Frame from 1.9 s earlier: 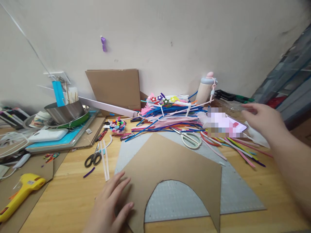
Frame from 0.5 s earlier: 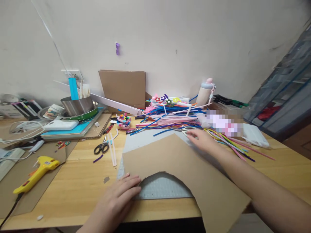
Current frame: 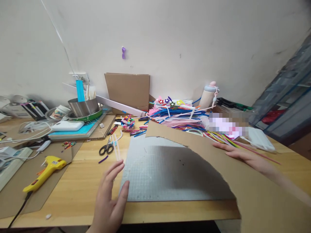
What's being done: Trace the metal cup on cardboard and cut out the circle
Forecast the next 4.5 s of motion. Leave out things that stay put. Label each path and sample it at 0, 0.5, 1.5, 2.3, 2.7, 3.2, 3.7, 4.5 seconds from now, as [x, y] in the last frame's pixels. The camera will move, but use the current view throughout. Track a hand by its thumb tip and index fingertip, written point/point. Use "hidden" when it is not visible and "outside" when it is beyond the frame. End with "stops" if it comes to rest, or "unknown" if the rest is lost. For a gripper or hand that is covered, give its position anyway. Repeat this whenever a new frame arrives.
cardboard sheet with round cutout: [228, 165] [183, 180] [172, 169] [162, 167] [157, 164] stops
white-handled scissors: [194, 132] [194, 132] [194, 132] [194, 137] [198, 138] stops
left hand: [125, 183]/[125, 167] [161, 223]/[165, 195] [130, 223]/[149, 217] [119, 185]/[137, 180] [121, 180]/[132, 174] [119, 177]/[127, 177] [114, 173]/[123, 168] [62, 105]/[66, 110]
right hand: [226, 152]/[211, 145] [200, 164]/[198, 155] [204, 156]/[196, 141] [197, 137]/[196, 134] [201, 135]/[198, 127] unknown

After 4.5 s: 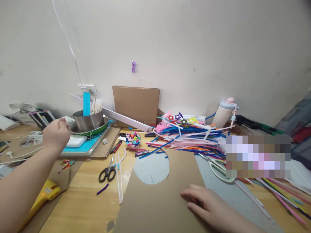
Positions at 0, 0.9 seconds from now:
left hand: [66, 122]/[70, 127] [95, 120]/[85, 120]

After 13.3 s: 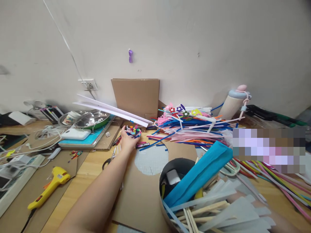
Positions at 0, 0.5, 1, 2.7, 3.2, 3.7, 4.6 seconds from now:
metal cup holding sticks: hidden hidden [194, 203] [188, 187] stops
white-handled scissors: [229, 167] [229, 167] [229, 167] [222, 163] hidden hidden [225, 159]
pile of colorful pipe cleaners: [190, 129] [190, 129] [190, 129] [190, 129] [186, 127] [183, 125] [190, 126]
left hand: [135, 133]/[125, 126] [138, 135]/[123, 126] [193, 190]/[210, 187] [154, 179]/[161, 167] [155, 183]/[161, 168] [154, 184]/[161, 169] [152, 183]/[158, 169]

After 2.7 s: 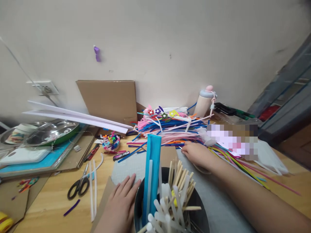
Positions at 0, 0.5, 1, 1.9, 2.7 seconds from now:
pile of colorful pipe cleaners: [170, 133] [166, 130] [163, 128] [170, 129] [170, 129]
left hand: [134, 198]/[142, 180] [135, 202]/[141, 182] [134, 204]/[142, 183] [134, 200]/[139, 181] [134, 197]/[141, 180]

